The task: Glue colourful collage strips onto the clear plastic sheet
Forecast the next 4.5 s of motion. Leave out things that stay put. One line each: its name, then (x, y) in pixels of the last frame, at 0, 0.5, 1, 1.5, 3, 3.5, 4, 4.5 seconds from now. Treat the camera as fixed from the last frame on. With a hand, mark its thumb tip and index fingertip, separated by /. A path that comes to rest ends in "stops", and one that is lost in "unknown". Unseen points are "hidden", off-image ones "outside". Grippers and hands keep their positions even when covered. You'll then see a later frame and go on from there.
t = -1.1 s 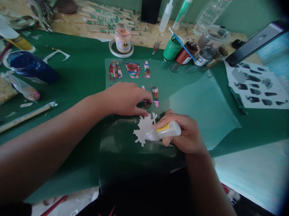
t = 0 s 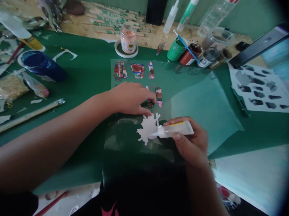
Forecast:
small translucent glue bottle with yellow label: (175, 130) (170, 130) (172, 130) (171, 130) (173, 131) (175, 132) (173, 137) (168, 138)
right hand: (170, 134)/(171, 124) (164, 132)/(165, 126) (166, 132)/(167, 126) (165, 133)/(167, 127) (168, 134)/(170, 127) (171, 133)/(172, 127) (170, 142)/(169, 131) (164, 144)/(162, 134)

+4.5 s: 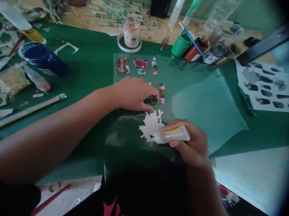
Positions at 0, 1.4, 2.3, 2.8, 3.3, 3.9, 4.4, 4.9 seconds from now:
small translucent glue bottle with yellow label: (172, 135) (174, 134) (171, 134) (170, 132) (170, 132) (172, 131) (171, 130) (166, 132)
right hand: (167, 141)/(166, 131) (168, 139)/(168, 129) (165, 140)/(165, 130) (163, 141)/(164, 128) (163, 140)/(164, 127) (166, 139)/(168, 127) (165, 137)/(167, 126) (159, 136)/(160, 128)

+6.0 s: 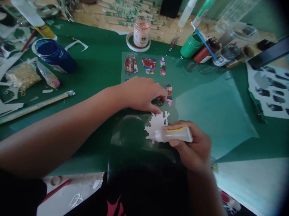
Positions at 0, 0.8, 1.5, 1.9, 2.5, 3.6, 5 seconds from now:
right hand: (166, 139)/(169, 130) (169, 138)/(172, 129) (170, 137)/(172, 129) (171, 135)/(172, 129) (169, 133)/(171, 126) (166, 133)/(169, 126) (170, 134)/(174, 126)

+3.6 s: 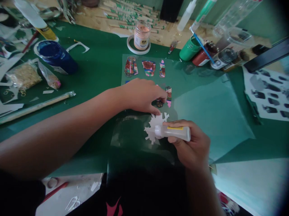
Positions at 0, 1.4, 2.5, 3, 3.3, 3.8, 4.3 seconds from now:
small translucent glue bottle with yellow label: (173, 133) (177, 133) (179, 130) (177, 128) (176, 127) (178, 126) (178, 124)
right hand: (165, 134)/(168, 127) (169, 135)/(173, 127) (170, 131)/(175, 125) (168, 129)/(173, 123) (168, 129)/(173, 122) (170, 126)/(175, 120) (171, 124)/(174, 118)

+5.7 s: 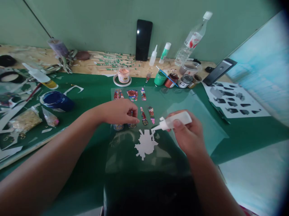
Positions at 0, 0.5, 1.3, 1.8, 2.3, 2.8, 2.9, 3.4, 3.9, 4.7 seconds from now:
small translucent glue bottle with yellow label: (175, 121) (159, 123) (158, 123) (157, 123) (157, 124) (159, 124) (159, 124) (161, 124) stops
left hand: (139, 122)/(133, 122) (136, 128)/(123, 130) (138, 130)/(123, 130) (139, 130)/(124, 131) (139, 130)/(124, 131) (139, 130)/(124, 131) (139, 131)/(124, 131) (135, 130)/(131, 129) (137, 132)/(129, 133) (137, 133)/(129, 133)
right hand: (172, 121)/(171, 119) (158, 122)/(156, 120) (154, 123)/(155, 121) (154, 124)/(154, 121) (155, 124)/(155, 122) (155, 125)/(156, 123) (155, 125)/(156, 122) (158, 125)/(159, 123) (157, 126)/(158, 124) (157, 126)/(157, 125)

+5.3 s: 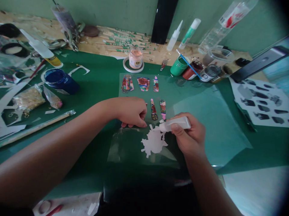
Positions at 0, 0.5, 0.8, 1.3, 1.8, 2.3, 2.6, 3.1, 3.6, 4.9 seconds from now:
small translucent glue bottle with yellow label: (175, 124) (175, 125) (176, 126) (178, 125) (178, 124) (179, 123) (180, 123) (182, 123) (183, 124) (184, 127)
right hand: (170, 123)/(171, 123) (170, 124)/(171, 124) (171, 126)/(172, 125) (172, 124)/(173, 125) (173, 122)/(174, 122) (174, 121)/(175, 121) (175, 121)/(176, 122) (176, 121)/(177, 122) (178, 121)/(179, 123) (178, 124)/(179, 127)

